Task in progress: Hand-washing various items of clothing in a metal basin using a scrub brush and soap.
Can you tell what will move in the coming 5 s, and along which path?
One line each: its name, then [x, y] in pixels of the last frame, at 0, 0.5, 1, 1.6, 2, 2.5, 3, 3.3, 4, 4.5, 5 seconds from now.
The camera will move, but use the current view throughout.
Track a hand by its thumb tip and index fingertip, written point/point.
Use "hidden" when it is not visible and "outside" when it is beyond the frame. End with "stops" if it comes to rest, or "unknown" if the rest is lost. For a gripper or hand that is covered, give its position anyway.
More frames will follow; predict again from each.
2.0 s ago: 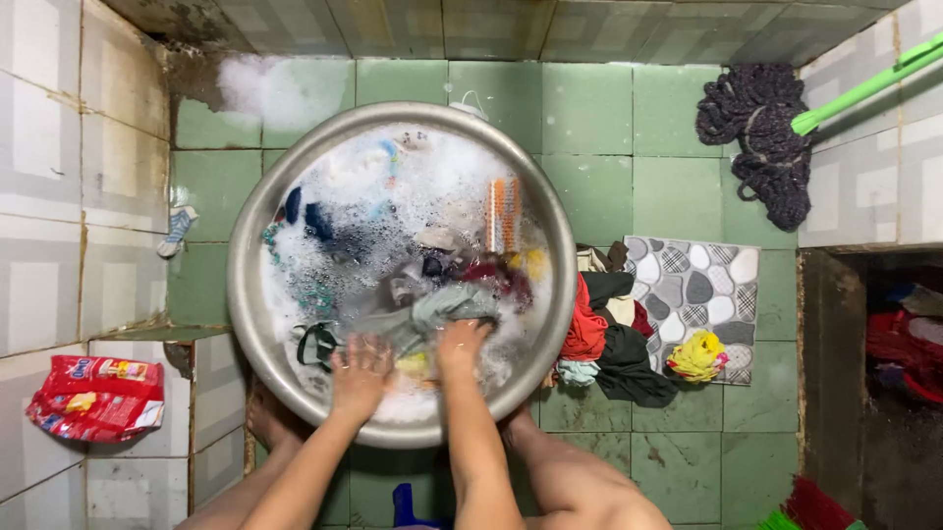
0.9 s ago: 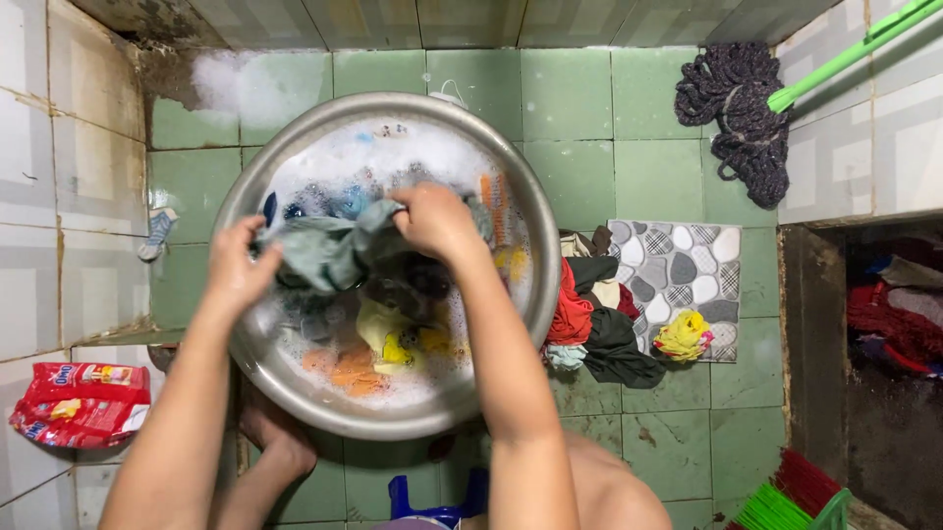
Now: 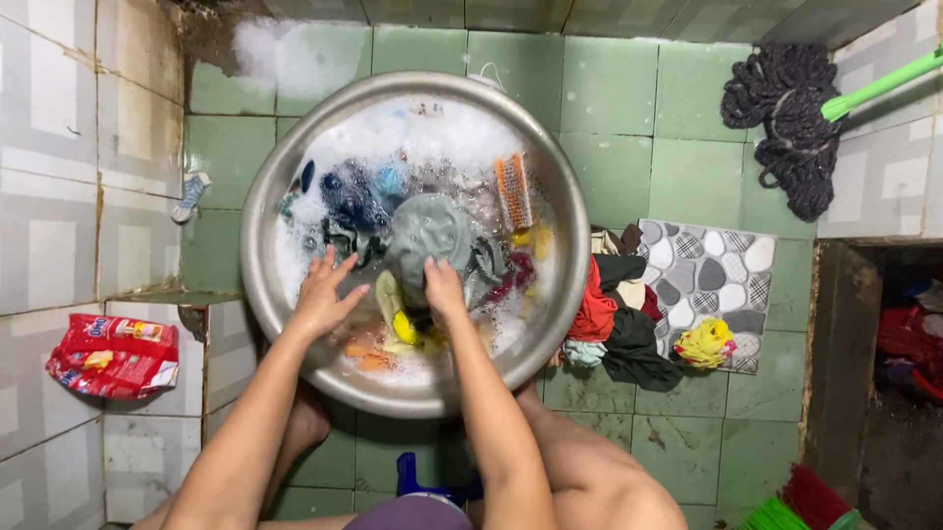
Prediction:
pale green garment: [432, 243] [321, 266] [341, 273] [309, 259] [275, 287] [297, 280] [362, 279] [626, 210] [646, 338] stops
bunch of beige, navy and red socks: hidden [493, 264] [493, 264] [493, 264] [493, 264] [493, 264] [493, 264] [493, 264] [493, 264] [450, 284] [341, 304]
left hand: [366, 291]/[356, 256] [343, 257]/[330, 244] [308, 273]/[286, 261] [236, 273]/[308, 231] [228, 261]/[266, 260] [239, 262]/[268, 250] [307, 243]/[326, 239] [284, 249]/[284, 242] [322, 271]/[325, 265] [323, 285]/[330, 281] [318, 291]/[337, 299]
right hand: [429, 258]/[434, 256] [383, 298]/[367, 285] [353, 292]/[399, 225] [308, 295]/[305, 283] [275, 314]/[280, 291] [298, 271]/[327, 246] [389, 256]/[383, 240] [624, 235]/[659, 232] [492, 254]/[487, 237] [442, 316]/[457, 299] [332, 336]/[323, 336]

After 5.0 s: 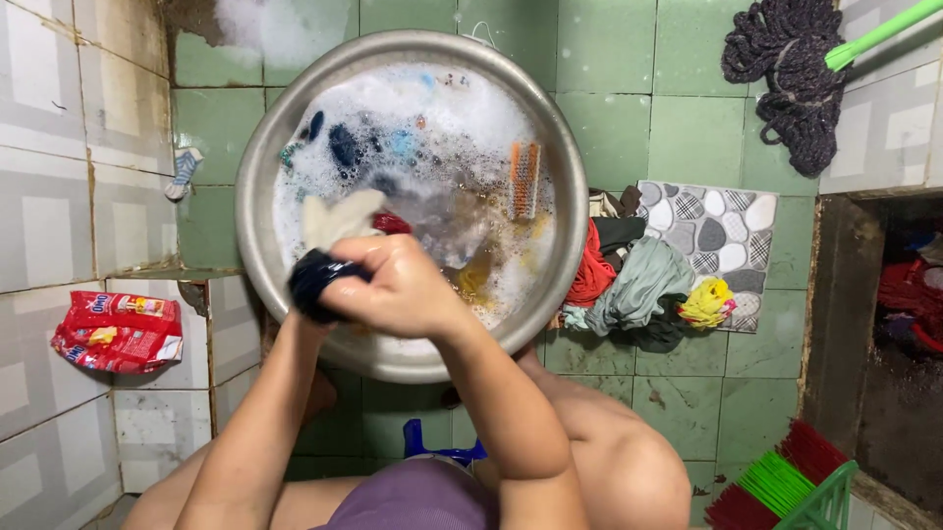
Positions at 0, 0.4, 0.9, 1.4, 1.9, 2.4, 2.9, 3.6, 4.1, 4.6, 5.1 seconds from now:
bunch of beige, navy and red socks: [336, 247] [329, 275] [352, 270] [381, 244] [452, 257] [446, 271] [432, 262] [371, 241] [404, 261] [370, 284] [315, 265]
left hand: [317, 262]/[337, 269] [248, 240]/[315, 199] [282, 218]/[308, 246] [296, 247]/[295, 231] [373, 311]/[365, 260] [277, 238]/[285, 241] [389, 275]/[389, 250] [206, 248]/[213, 248] [241, 218]/[195, 185] [300, 250]/[300, 242] [251, 248]/[239, 246]
right hand: [331, 290]/[322, 291] [319, 286]/[329, 251] [316, 285]/[322, 270] [447, 229]/[437, 224] [427, 236]/[410, 224] [462, 226]/[461, 228] [394, 253]/[392, 252] [447, 246]/[440, 223] [378, 258]/[373, 231] [392, 273]/[393, 241] [363, 276]/[361, 213]

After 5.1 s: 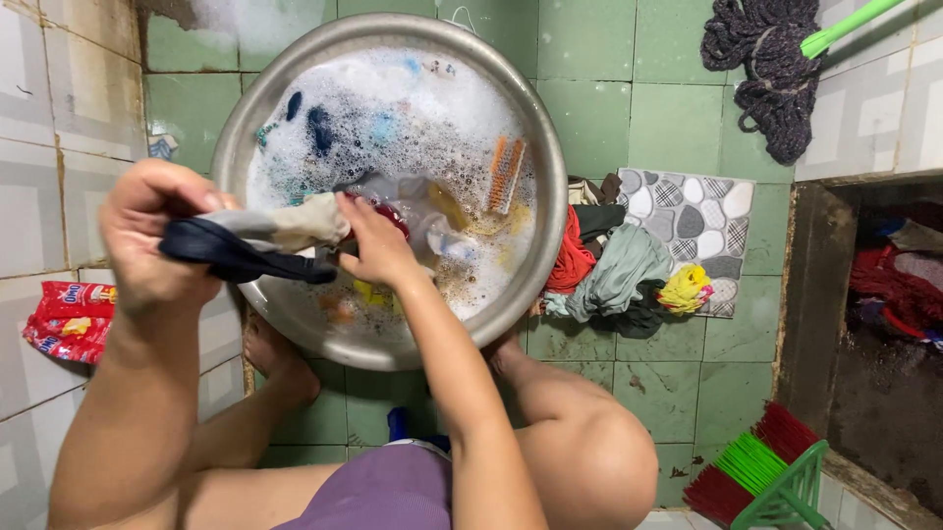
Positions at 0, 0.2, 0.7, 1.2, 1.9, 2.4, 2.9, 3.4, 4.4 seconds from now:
orange scrub brush: [504, 175] [504, 175] [504, 175] [505, 152] [395, 205] [408, 177] [381, 178] [319, 201] [317, 214]
bunch of beige, navy and red socks: [273, 236] [218, 211] [298, 225] [380, 239] [352, 225] [353, 245] [409, 222] [420, 228] [425, 212]
left hand: [214, 222]/[201, 220] [77, 180]/[82, 194] [144, 204]/[171, 211] [288, 229]/[330, 234] [281, 222]/[305, 212] [282, 245]/[295, 238] [292, 240]/[304, 235] [289, 236]/[315, 234] [299, 234]/[320, 236]
right hand: [342, 258]/[339, 194] [376, 219]/[362, 208] [448, 184]/[450, 196] [466, 190]/[480, 157] [413, 220]/[419, 208] [394, 197]/[415, 192] [380, 197]/[392, 178] [385, 194]/[386, 198] [324, 231]/[347, 205]

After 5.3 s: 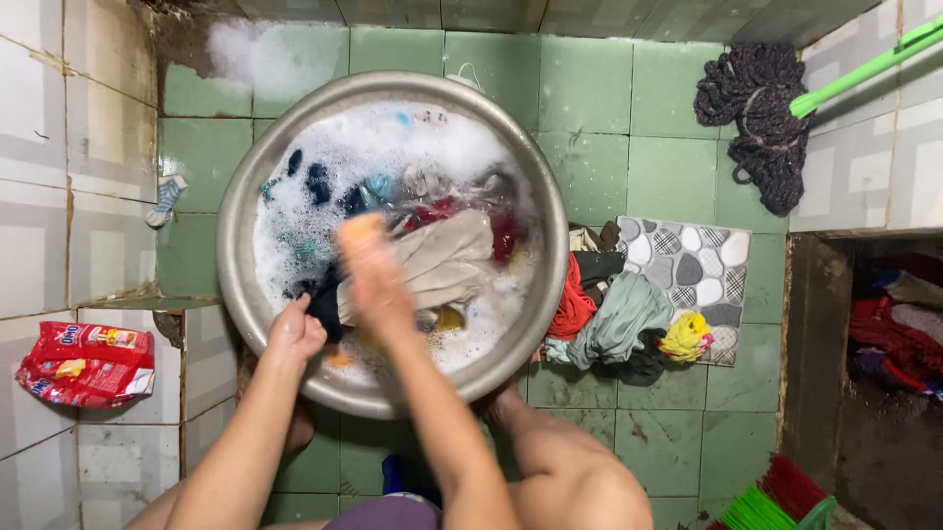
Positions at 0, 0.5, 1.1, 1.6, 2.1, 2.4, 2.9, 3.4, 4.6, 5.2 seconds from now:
orange scrub brush: [364, 244] [356, 254] [340, 277] [337, 269] [380, 246] [357, 229] [481, 167] [488, 150] [361, 266] [423, 213]
bunch of beige, navy and red socks: [432, 262] [424, 267] [414, 268] [422, 260] [428, 255] [437, 253] [367, 267] [402, 255] [428, 255] [433, 250]
left hand: [308, 290]/[311, 286] [299, 287]/[315, 285] [281, 273]/[299, 272] [281, 270]/[296, 268] [290, 250]/[301, 242] [256, 259]/[275, 252] [337, 276]/[343, 263] [319, 268]/[326, 264] [276, 261]/[287, 262] [308, 274]/[304, 262]
right hand: [367, 269]/[384, 233] [353, 267]/[371, 248] [359, 308]/[348, 270] [331, 310]/[327, 267] [372, 283]/[366, 253] [350, 282]/[353, 236] [497, 241]/[451, 190] [473, 156]/[492, 155] [363, 294]/[401, 267] [352, 289]/[364, 216]

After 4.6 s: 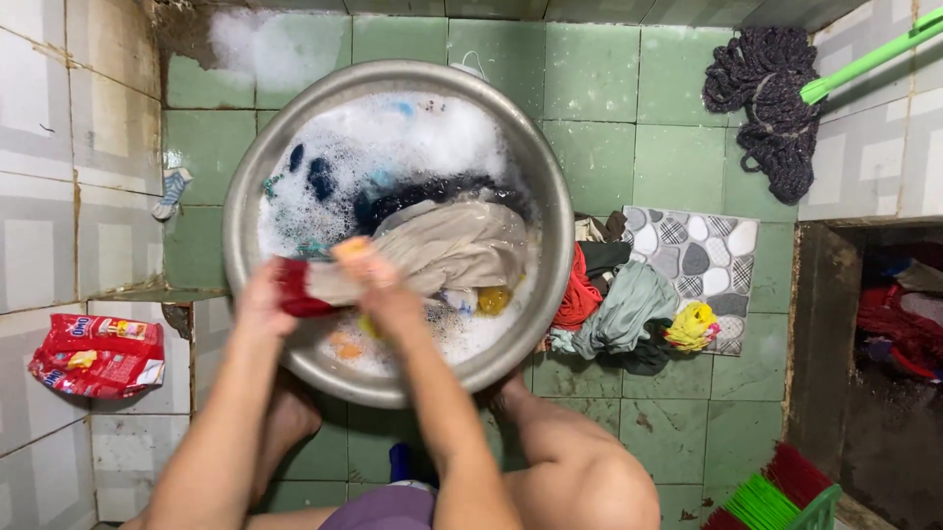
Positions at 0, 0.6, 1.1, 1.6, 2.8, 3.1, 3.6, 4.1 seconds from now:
orange scrub brush: [358, 262] [378, 199] stops
bunch of beige, navy and red socks: [427, 250] [430, 246] [436, 240] [379, 214] [317, 206] [274, 228] [261, 212] [215, 187]
left hand: [274, 257]/[285, 258] [303, 271]/[300, 259] [317, 280]/[327, 267] [318, 247]/[404, 239] [277, 228]/[349, 218] [283, 220]/[307, 207] [255, 193]/[287, 184] [132, 207]/[221, 164]
right hand: [362, 290]/[401, 262] [349, 286]/[360, 213] [372, 254]/[355, 226] [397, 158]/[348, 212] [293, 191]/[292, 177] [265, 206]/[253, 170] [255, 292]/[235, 248] [223, 200]/[234, 198]

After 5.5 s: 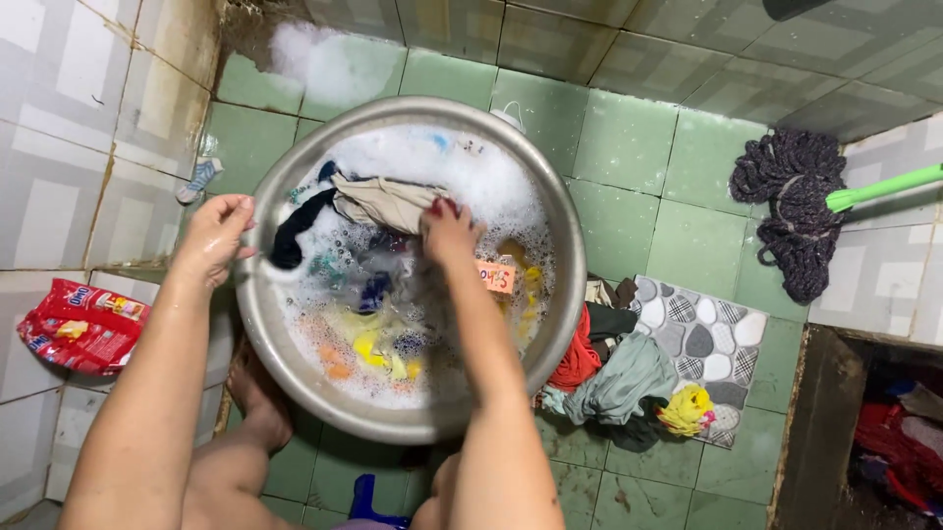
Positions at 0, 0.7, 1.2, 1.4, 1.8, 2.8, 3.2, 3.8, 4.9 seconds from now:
bunch of beige, navy and red socks: [380, 203] [311, 216] [280, 221] [296, 212] [282, 208] [328, 206] [335, 213] [378, 208] [415, 244]
left hand: [250, 201]/[254, 204] [272, 198]/[284, 204] [224, 188]/[296, 165] [260, 181]/[303, 164] [239, 172]/[285, 184] [266, 185]/[248, 149] [276, 188]/[253, 157] [248, 167]/[239, 154] [380, 267]/[374, 256]
right hand: [420, 228]/[419, 213] [331, 178]/[328, 164] [266, 197]/[282, 150] [279, 297]/[245, 226] [247, 251]/[265, 231] [372, 207]/[388, 189] [406, 235]/[397, 197] [491, 265]/[512, 245] [466, 274]/[471, 253]

